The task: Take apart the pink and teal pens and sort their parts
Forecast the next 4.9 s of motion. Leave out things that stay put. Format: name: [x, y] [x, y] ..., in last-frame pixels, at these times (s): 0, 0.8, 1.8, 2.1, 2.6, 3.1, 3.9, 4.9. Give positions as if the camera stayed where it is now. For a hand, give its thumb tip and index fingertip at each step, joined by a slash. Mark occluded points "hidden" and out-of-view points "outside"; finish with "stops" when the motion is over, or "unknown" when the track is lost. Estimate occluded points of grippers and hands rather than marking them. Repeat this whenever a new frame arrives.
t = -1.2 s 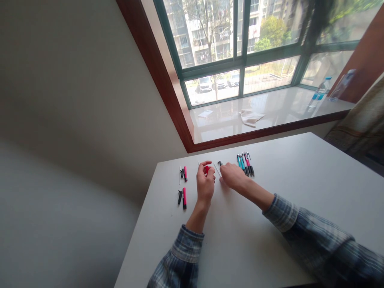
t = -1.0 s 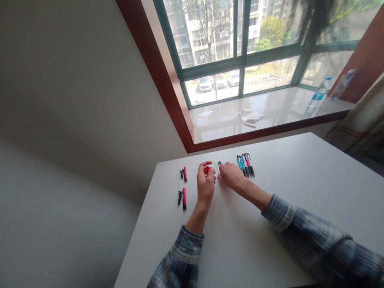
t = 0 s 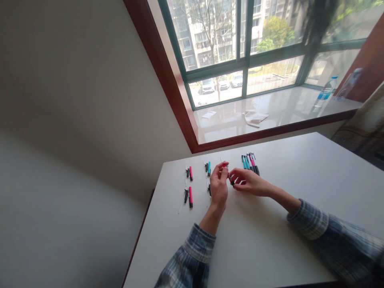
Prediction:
pink pen barrel: [223, 168] [239, 168] [246, 167] [245, 160] [239, 163] [234, 162] stops
left hand: [227, 167]/[229, 164] [234, 171]/[233, 171] [243, 176]/[240, 176] [244, 174]/[243, 177] [244, 173]/[243, 177] [234, 169]/[234, 172] [231, 168]/[229, 170] [256, 180]/[250, 183]
right hand: [234, 185]/[229, 179] [243, 165]/[240, 163] [246, 161]/[243, 160] [244, 165]/[241, 161] [239, 171]/[234, 169] [237, 170]/[231, 167] [237, 168]/[231, 167] [236, 166]/[234, 169]

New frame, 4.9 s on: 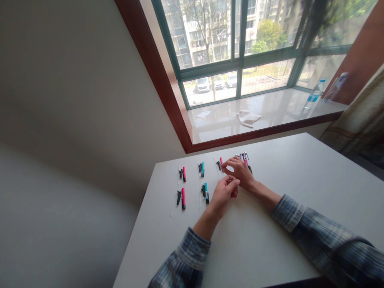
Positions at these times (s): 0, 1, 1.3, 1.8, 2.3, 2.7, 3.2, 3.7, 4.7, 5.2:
pink pen: [246, 161] [246, 161] [246, 161] [246, 161] [246, 161] [246, 161] [244, 167] [246, 168] [233, 168] [226, 175]
black pen grip section: hidden hidden hidden hidden hidden hidden hidden hidden [232, 169] [222, 171]
small silver pen tip: hidden hidden hidden hidden hidden hidden hidden hidden [229, 173] [216, 170]
left hand: [242, 181]/[237, 185] [248, 186]/[242, 189] [247, 186]/[241, 189] [246, 186]/[240, 188] [236, 186]/[231, 188] [235, 185]/[230, 187] [235, 184]/[230, 186] [235, 184]/[230, 186] [229, 179]/[222, 171] [220, 173]/[219, 170]
right hand: [225, 168]/[223, 170] [224, 170]/[223, 172] [225, 169]/[224, 172] [226, 168]/[223, 170] [241, 165]/[240, 166] [241, 167]/[243, 167] [240, 166]/[244, 166] [243, 168]/[244, 168] [235, 164]/[235, 164] [230, 173]/[232, 173]

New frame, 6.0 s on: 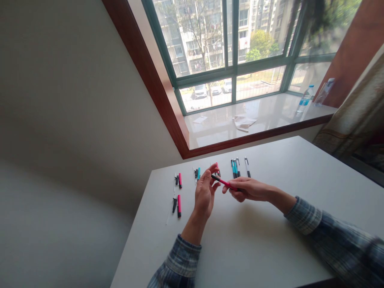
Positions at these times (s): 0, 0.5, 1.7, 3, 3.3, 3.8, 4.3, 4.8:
pink pen: [227, 184] [226, 189] [227, 183] [233, 170] [232, 170] [232, 171] [231, 171] [229, 183]
black pen grip section: [216, 178] [217, 180] [219, 177] [227, 163] [226, 164] [226, 164] [225, 164] [220, 178]
small silver pen tip: [211, 175] [213, 176] [214, 173] [221, 185] stops
left hand: [210, 170]/[215, 166] [210, 170]/[221, 171] [214, 172]/[214, 171] [227, 185]/[226, 185] [223, 189]/[226, 189] [219, 188]/[223, 187] [219, 185]/[223, 178] [214, 171]/[218, 167]
right hand: [229, 182]/[223, 193] [227, 189]/[226, 199] [228, 186]/[223, 187] [233, 175]/[230, 173] [232, 176]/[229, 173] [232, 176]/[229, 174] [232, 175]/[229, 174] [229, 182]/[224, 189]

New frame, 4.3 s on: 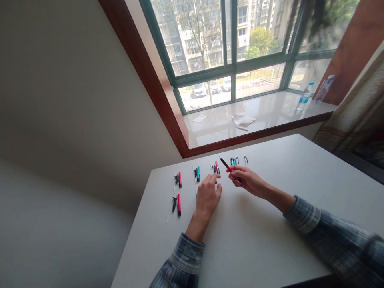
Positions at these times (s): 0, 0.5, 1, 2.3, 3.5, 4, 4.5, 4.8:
pink pen: [230, 170] [228, 182] stops
black pen grip section: [224, 162] [219, 177] [219, 177] [218, 175] stops
left hand: [218, 184]/[223, 177] [213, 170]/[217, 166] [216, 173]/[221, 169] [217, 171]/[222, 172] [214, 168]/[223, 170] [216, 171]/[215, 171] [217, 172]/[217, 169] [217, 172]/[213, 169]
right hand: [231, 174]/[228, 173] [228, 181]/[223, 188] [229, 181]/[224, 189] [225, 183]/[222, 189] [224, 183]/[225, 190] [225, 184]/[227, 190] [226, 183]/[226, 188] [226, 183]/[224, 188]

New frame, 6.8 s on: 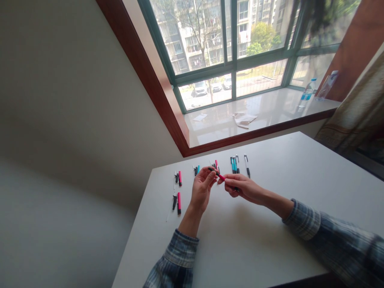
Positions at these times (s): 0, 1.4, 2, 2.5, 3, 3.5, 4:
pink pen: [225, 180] [235, 176] [237, 172] [230, 174] [230, 179] stops
black pen grip section: [214, 172] [213, 171] [225, 185] [223, 185] [219, 182] [218, 181] [218, 177]
left hand: [215, 172]/[215, 171] [214, 170]/[210, 166] [228, 181]/[225, 177] [215, 179]/[218, 171] [217, 185]/[221, 168] [219, 185]/[221, 168] [213, 179]/[216, 169]
right hand: [224, 181]/[224, 187] [224, 178]/[226, 181] [225, 177]/[226, 180] [222, 178]/[222, 178] [225, 179]/[222, 180] stops

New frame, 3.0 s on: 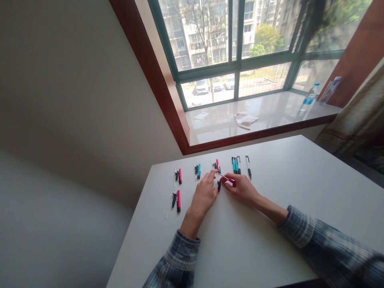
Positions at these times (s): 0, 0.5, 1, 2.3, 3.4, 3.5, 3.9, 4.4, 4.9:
pink pen: [230, 182] [230, 182] [230, 181] [225, 194] [219, 196] [219, 196] [221, 189] [229, 186] [229, 187]
left hand: [217, 188]/[222, 172] [219, 188]/[221, 171] [213, 182]/[216, 172] [192, 168]/[197, 163] [195, 166]/[199, 161] [195, 166]/[199, 161] [196, 167]/[201, 162] [220, 177]/[222, 174] [210, 171]/[209, 168]
right hand: [225, 182]/[222, 183] [225, 184]/[221, 184] [224, 182]/[222, 184] [218, 202]/[210, 197] [213, 203]/[209, 206] [212, 202]/[209, 206] [211, 194]/[207, 194] [224, 180]/[225, 192] [224, 182]/[223, 191]

